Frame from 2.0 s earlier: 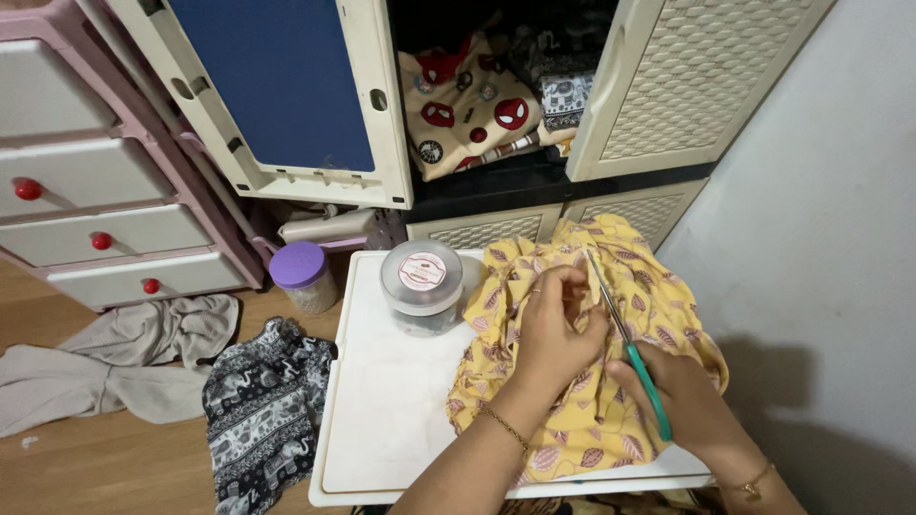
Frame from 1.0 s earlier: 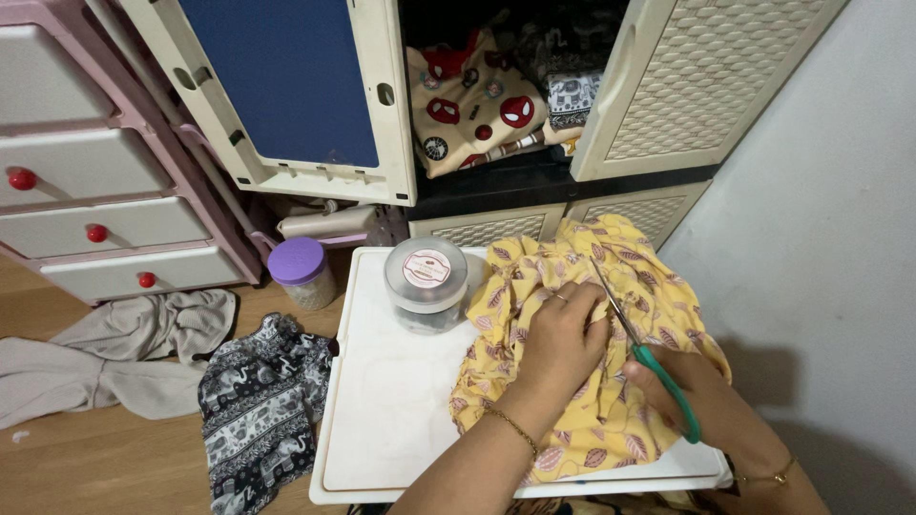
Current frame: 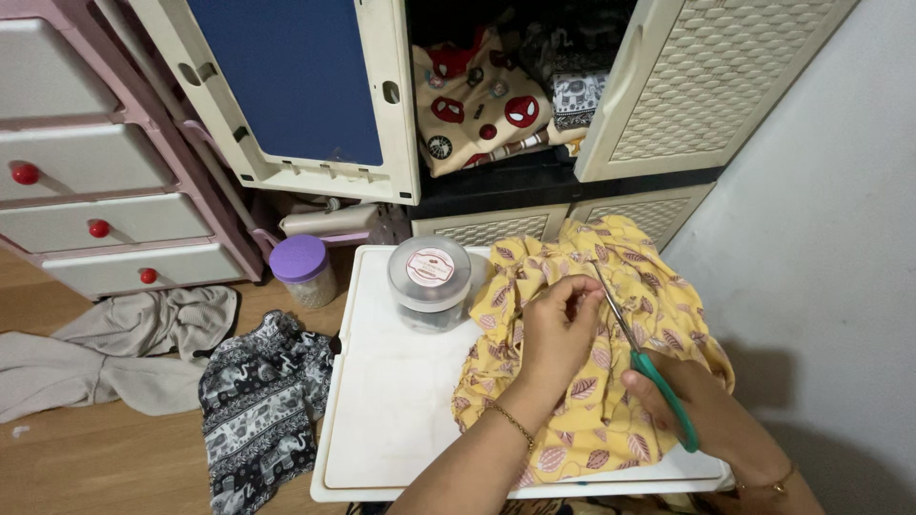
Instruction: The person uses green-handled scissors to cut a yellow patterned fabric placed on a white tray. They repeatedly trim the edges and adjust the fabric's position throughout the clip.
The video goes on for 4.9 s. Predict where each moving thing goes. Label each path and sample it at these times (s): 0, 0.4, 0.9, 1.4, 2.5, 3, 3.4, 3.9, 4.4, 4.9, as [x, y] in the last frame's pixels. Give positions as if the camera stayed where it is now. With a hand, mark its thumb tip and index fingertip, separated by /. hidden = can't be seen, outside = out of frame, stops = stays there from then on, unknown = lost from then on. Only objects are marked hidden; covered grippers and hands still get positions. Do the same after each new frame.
left hand: [598, 295]/[599, 290] [601, 298]/[601, 296] [605, 300]/[606, 299] [607, 303]/[607, 301] [614, 307]/[617, 307] [604, 289]/[607, 287] [612, 301]/[609, 313] [608, 304]/[607, 316] [586, 292]/[584, 297] [584, 286]/[576, 279]
right hand: [622, 369]/[647, 403] [625, 368]/[642, 390] [626, 372]/[646, 391] [627, 367]/[650, 393] [637, 363]/[645, 370] [615, 377]/[654, 391] [612, 378]/[644, 361] [618, 385]/[657, 376] [619, 367]/[658, 385] [619, 371]/[646, 369]

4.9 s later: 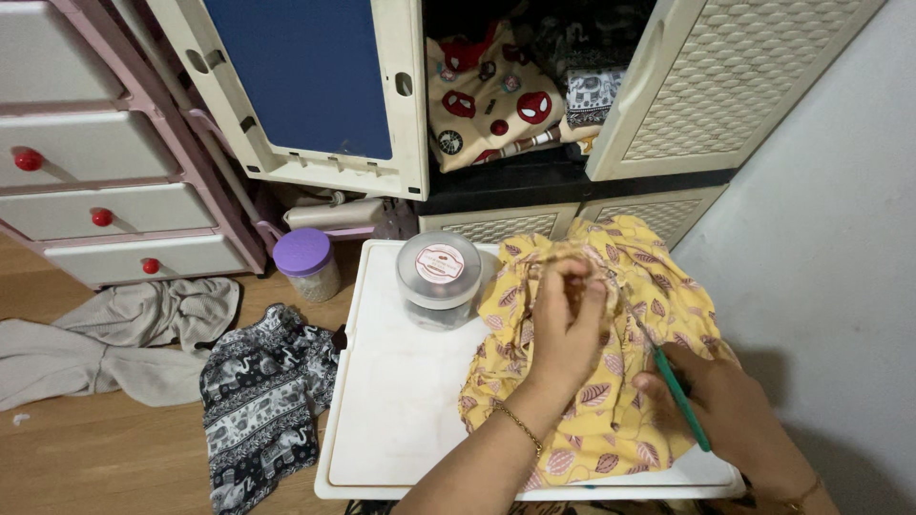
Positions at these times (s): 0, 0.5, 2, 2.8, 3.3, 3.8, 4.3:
green-handled scissors: [660, 356] [660, 356] [647, 352] [641, 343] [645, 346] [652, 349] [657, 352]
left hand: [601, 287]/[591, 279] [609, 294]/[610, 285] [605, 284]/[599, 287] [610, 289]/[609, 297] [611, 290]/[608, 302] [608, 292]/[607, 298] [609, 294]/[612, 269]
right hand: [633, 374]/[660, 372] [638, 378]/[667, 391] [625, 365]/[648, 397] [628, 365]/[634, 376] [632, 368]/[643, 386] [637, 369]/[658, 393] [644, 366]/[658, 402]

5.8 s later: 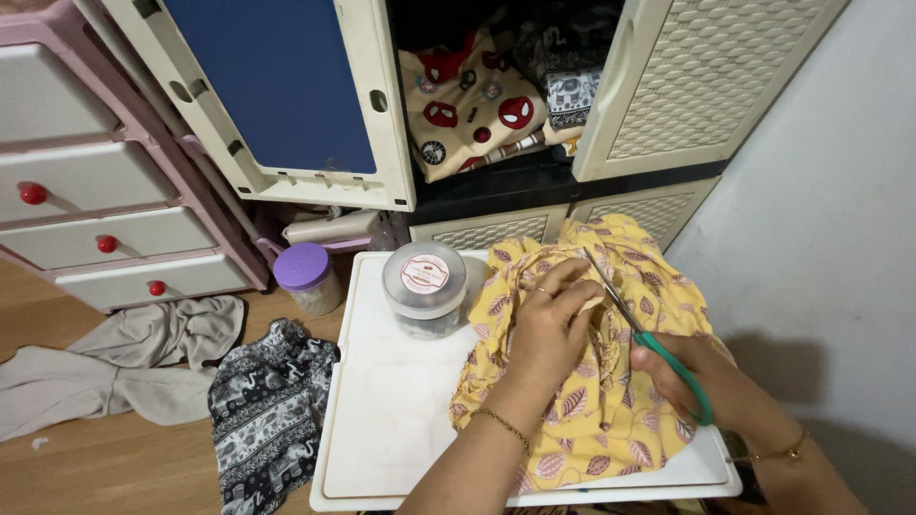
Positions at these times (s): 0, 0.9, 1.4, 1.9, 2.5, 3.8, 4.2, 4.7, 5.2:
green-handled scissors: [641, 338] [636, 346] [640, 346] [643, 347] [649, 348] [679, 273] [635, 287] [628, 232] [741, 176]
yellow leaf-patterned fabric: [597, 349] [595, 353] [597, 353] [598, 354] [597, 353] [606, 374] [614, 376] [598, 376] [599, 378]
left hand: [592, 307]/[600, 292] [581, 312]/[593, 289] [582, 320]/[594, 294] [590, 319]/[601, 297] [597, 324]/[608, 301] [585, 302]/[583, 295] [593, 345]/[594, 325] [570, 339]/[577, 319] [512, 323]/[515, 316]
right hand: [629, 348]/[658, 387] [623, 365]/[654, 393] [629, 361]/[656, 392] [640, 366]/[660, 395] [648, 368]/[668, 400] [632, 315]/[638, 281] [643, 307]/[645, 278] [629, 262]/[637, 232] [714, 202]/[738, 189]

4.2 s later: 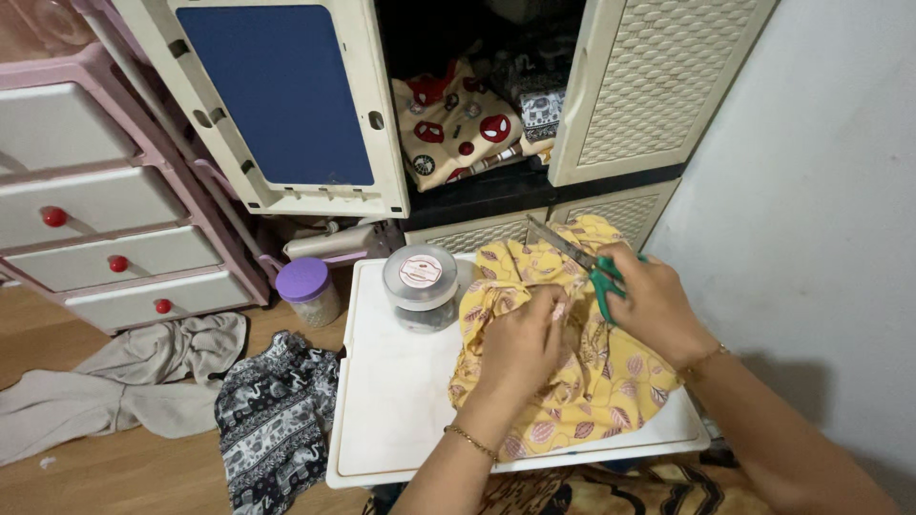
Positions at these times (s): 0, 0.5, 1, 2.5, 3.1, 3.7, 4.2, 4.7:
green-handled scissors: [594, 266] [587, 222] [679, 173] [662, 274] [870, 273] [727, 231] [625, 313] [512, 366]
yellow leaf-patterned fabric: [580, 340] [568, 344] [564, 336] [566, 343] [602, 334] [584, 339] [556, 345] [574, 333]
left hand: [560, 314]/[559, 296] [541, 311]/[545, 293] [490, 296]/[493, 290] [532, 309]/[530, 249] [518, 312]/[515, 298] [491, 280]/[477, 264] [454, 378]/[442, 359] [471, 370]/[466, 363]
right hand: [602, 283]/[601, 257] [591, 248]/[594, 221] [660, 196]/[678, 184] [608, 307]/[627, 285] [836, 274]/[835, 265] [696, 251]/[717, 254] [607, 362]/[612, 325] [515, 417]/[529, 375]

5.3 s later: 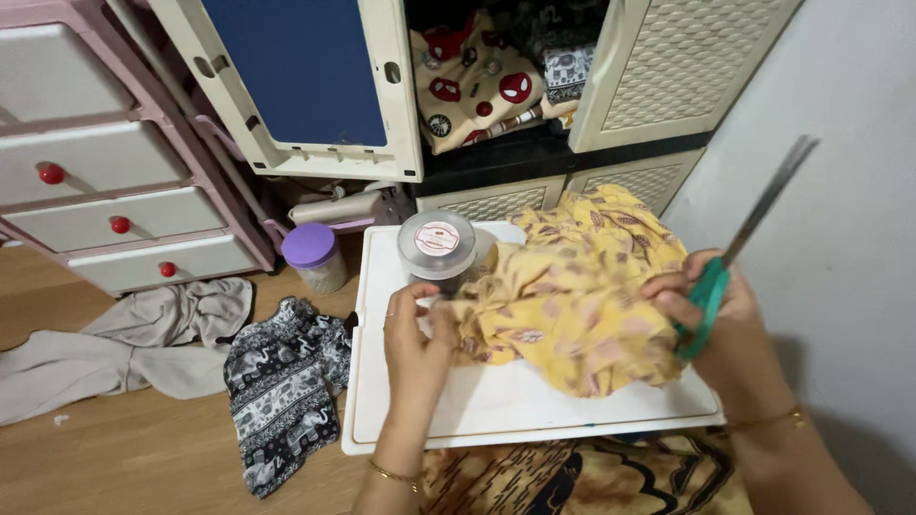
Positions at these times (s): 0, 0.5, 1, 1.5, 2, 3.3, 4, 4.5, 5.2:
green-handled scissors: [723, 262] [663, 282] [750, 265] [611, 334] [535, 336] [642, 430] [600, 410] [601, 419] [601, 356]
yellow leaf-patterned fabric: [575, 298] [573, 285] [578, 297] [576, 295] [574, 295] [593, 290] [586, 293] [585, 292] [593, 288]
left hand: [444, 306]/[438, 293] [590, 351]/[586, 338] [533, 382]/[563, 342] [557, 383]/[564, 355] [468, 365]/[457, 342] [585, 324]/[574, 341] [574, 363]/[561, 389] [580, 367]/[566, 393] [578, 303]/[571, 326]
right hand: [661, 299]/[687, 274] [628, 338]/[633, 297] [691, 294]/[709, 277] [620, 380]/[607, 305] [545, 378]/[539, 333] [651, 457]/[600, 442] [612, 426]/[573, 425] [619, 441]/[571, 436] [622, 360]/[564, 390]

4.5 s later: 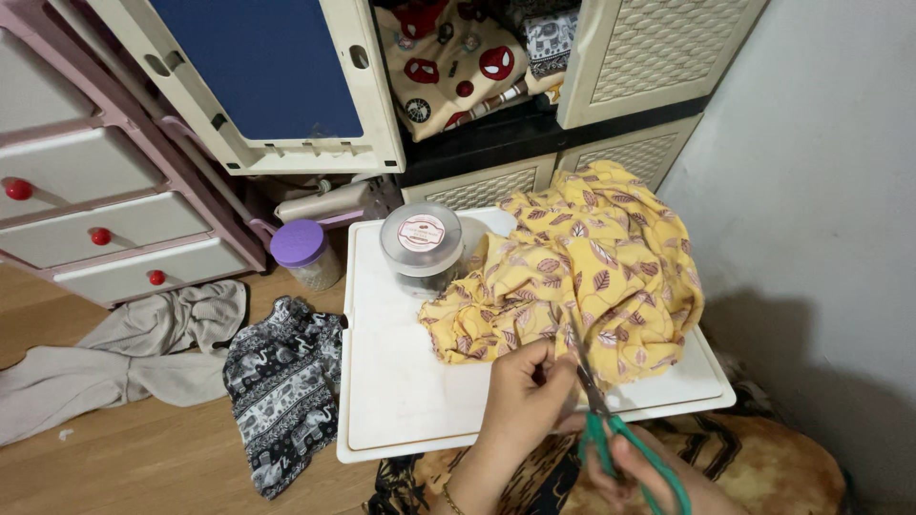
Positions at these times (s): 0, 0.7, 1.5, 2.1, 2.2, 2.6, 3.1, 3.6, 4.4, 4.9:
green-handled scissors: [598, 409] [595, 344] [597, 388] [600, 393] [599, 395] [599, 397] [605, 391] [604, 395] [616, 402] [600, 401]
left hand: [574, 358]/[560, 385] [568, 291]/[562, 316] [580, 321]/[560, 351] [569, 332]/[572, 345] [578, 334]/[571, 355] [580, 340]/[577, 356] [588, 351]/[582, 366] [590, 361]/[587, 382] [562, 329]/[570, 328] [571, 361]/[571, 357]
right hand: [617, 432]/[568, 427] [617, 348]/[560, 380] [624, 389]/[561, 412] [622, 399]/[571, 415] [617, 405]/[571, 414] [625, 402]/[571, 426] [631, 395]/[587, 452] [618, 405]/[582, 436] [620, 415]/[594, 440] [615, 415]/[581, 435]

